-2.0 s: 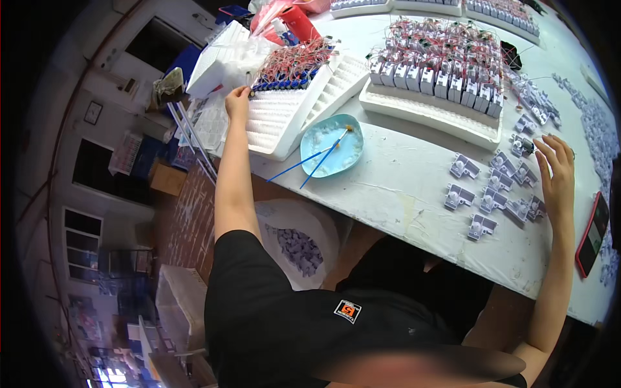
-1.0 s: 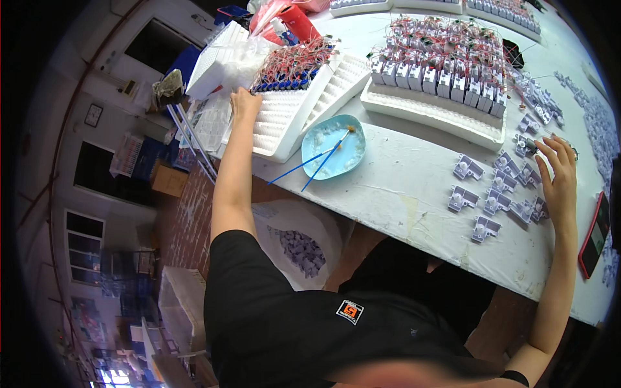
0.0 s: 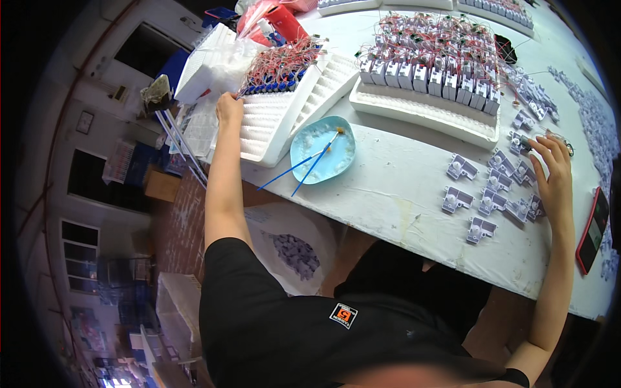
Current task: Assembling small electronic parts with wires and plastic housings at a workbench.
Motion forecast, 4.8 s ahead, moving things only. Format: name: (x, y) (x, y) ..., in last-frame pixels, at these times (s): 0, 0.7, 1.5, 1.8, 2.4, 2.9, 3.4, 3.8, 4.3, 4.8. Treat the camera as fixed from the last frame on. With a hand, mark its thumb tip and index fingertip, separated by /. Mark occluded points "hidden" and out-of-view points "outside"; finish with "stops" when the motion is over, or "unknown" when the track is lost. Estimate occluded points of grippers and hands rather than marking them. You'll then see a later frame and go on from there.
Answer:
small blue-capped motor with wires and speaker: (237, 96) (223, 91) (544, 132) (552, 150) (567, 141) (577, 111) (539, 151) (540, 151) (536, 163) (538, 158)
left hand: (242, 98)/(236, 97) (231, 89)/(225, 86) (546, 135)/(539, 123) (540, 132)/(534, 116) (557, 147)/(548, 138) (571, 109)/(571, 68) (537, 151)/(534, 140) (536, 156)/(537, 142) (529, 168)/(534, 156) (530, 159)/(530, 143)
right hand: (538, 158)/(535, 142) (538, 158)/(535, 140) (557, 133)/(534, 126) (555, 141)/(542, 134) (575, 138)/(564, 133) (589, 148)/(582, 122) (568, 145)/(571, 141) (541, 153)/(541, 144) (535, 166)/(532, 150) (544, 169)/(536, 150)

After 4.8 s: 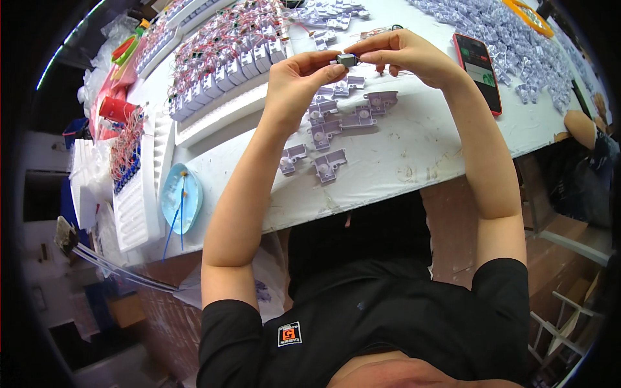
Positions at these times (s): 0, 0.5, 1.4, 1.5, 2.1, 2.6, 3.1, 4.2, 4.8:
small blue-capped motor with wires and speaker: (347, 60) (359, 40) (350, 74) stops
left hand: (341, 68)/(338, 55) (334, 80)/(339, 64) (350, 95)/(334, 78) (352, 95)/(336, 78) (145, 88)/(143, 77) (120, 187)/(119, 187) (142, 161)/(137, 160) (144, 157)/(141, 165) (143, 155)/(138, 162)
right hand: (364, 64)/(348, 56) (369, 39)/(363, 34) (361, 72)/(357, 66) (365, 74)/(362, 69) (367, 42)/(366, 37) (363, 48)/(369, 47) (364, 49)/(368, 47) (363, 52)/(365, 50) (361, 55)/(365, 52)

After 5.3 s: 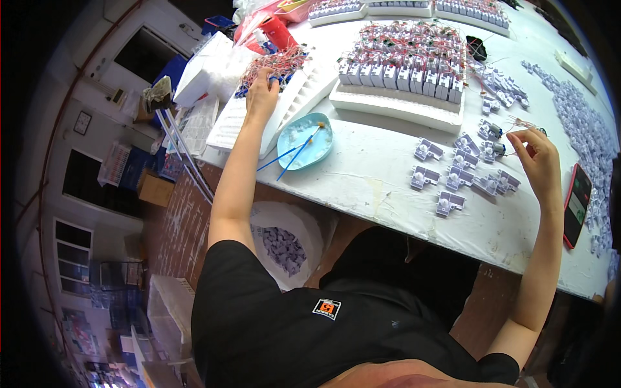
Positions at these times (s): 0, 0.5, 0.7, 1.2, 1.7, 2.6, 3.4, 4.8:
small blue-capped motor with wires and speaker: (274, 81) (240, 50) (241, 51) hidden hidden hidden (186, 71) (497, 230)
left hand: (276, 80)/(272, 77) (237, 48)/(239, 39) (238, 49)/(238, 39) (257, 66)/(267, 62) (282, 90)/(279, 90) (256, 59)/(259, 59) (179, 71)/(172, 57) (489, 231)/(501, 225)
right hand: (512, 139)/(514, 138) (509, 139)/(512, 140) (508, 138)/(511, 140) (506, 140)/(510, 142) (506, 140)/(510, 142) (502, 140)/(507, 143) (502, 140)/(506, 141) (561, 193)/(568, 176)

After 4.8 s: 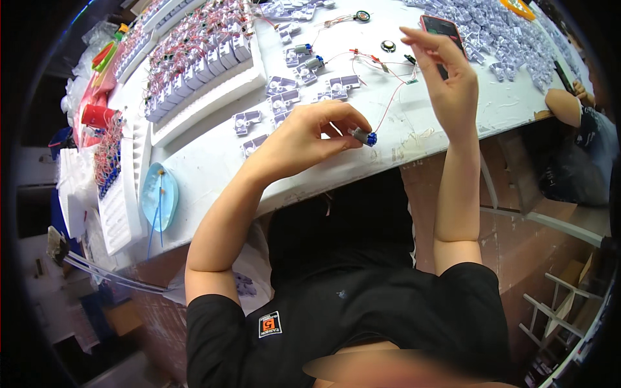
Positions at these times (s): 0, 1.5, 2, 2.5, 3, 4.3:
small blue-capped motor with wires and speaker: (364, 137) (342, 61) (337, 68) (356, 77) (356, 77) (368, 57)
left hand: (356, 144)/(365, 129) (340, 64)/(337, 58) (334, 76)/(331, 61) (345, 88)/(350, 75) (345, 90)/(353, 74) (341, 90)/(328, 66)
right hand: (410, 51)/(405, 30) (410, 32)/(411, 30) (367, 59)/(369, 51) (364, 76)/(360, 73) (356, 86)/(356, 72) (371, 65)/(368, 51)

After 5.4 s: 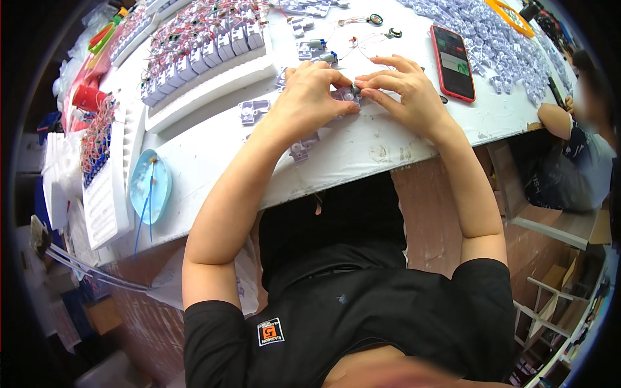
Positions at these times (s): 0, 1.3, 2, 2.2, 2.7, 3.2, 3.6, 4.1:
small blue-capped motor with wires and speaker: hidden hidden hidden hidden (86, 169) (84, 138) (368, 101) (353, 141)
left hand: (353, 110)/(347, 85) (111, 154)/(105, 160) (112, 154)/(109, 162) (115, 152)/(113, 159) (80, 159)/(82, 163) (76, 128)/(85, 124) (393, 110)/(388, 107) (367, 151)/(348, 125)
right hand: (366, 92)/(364, 86) (386, 84)/(375, 71) (384, 85)/(375, 76) (385, 87)/(377, 78) (382, 86)/(376, 79) (395, 86)/(387, 78) (449, 59)/(441, 48) (407, 90)/(407, 70)

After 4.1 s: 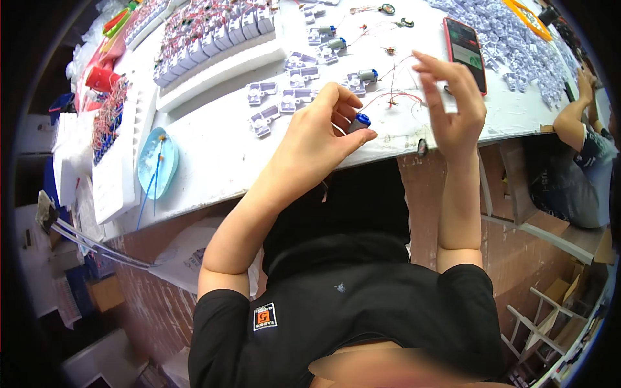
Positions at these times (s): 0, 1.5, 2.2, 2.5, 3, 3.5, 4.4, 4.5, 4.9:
small blue-capped motor with wires and speaker: (359, 124) (339, 121) (352, 133) (357, 134) stops
left hand: (373, 135)/(354, 107) (343, 130)/(338, 109) (355, 141)/(354, 120) (356, 143)/(359, 123) stops
right hand: (415, 74)/(414, 54) (463, 44)/(459, 26) (502, 49)/(486, 28) (502, 68)/(489, 49) (502, 72)/(485, 54) (504, 78)/(486, 63) (500, 85)/(486, 83) stops

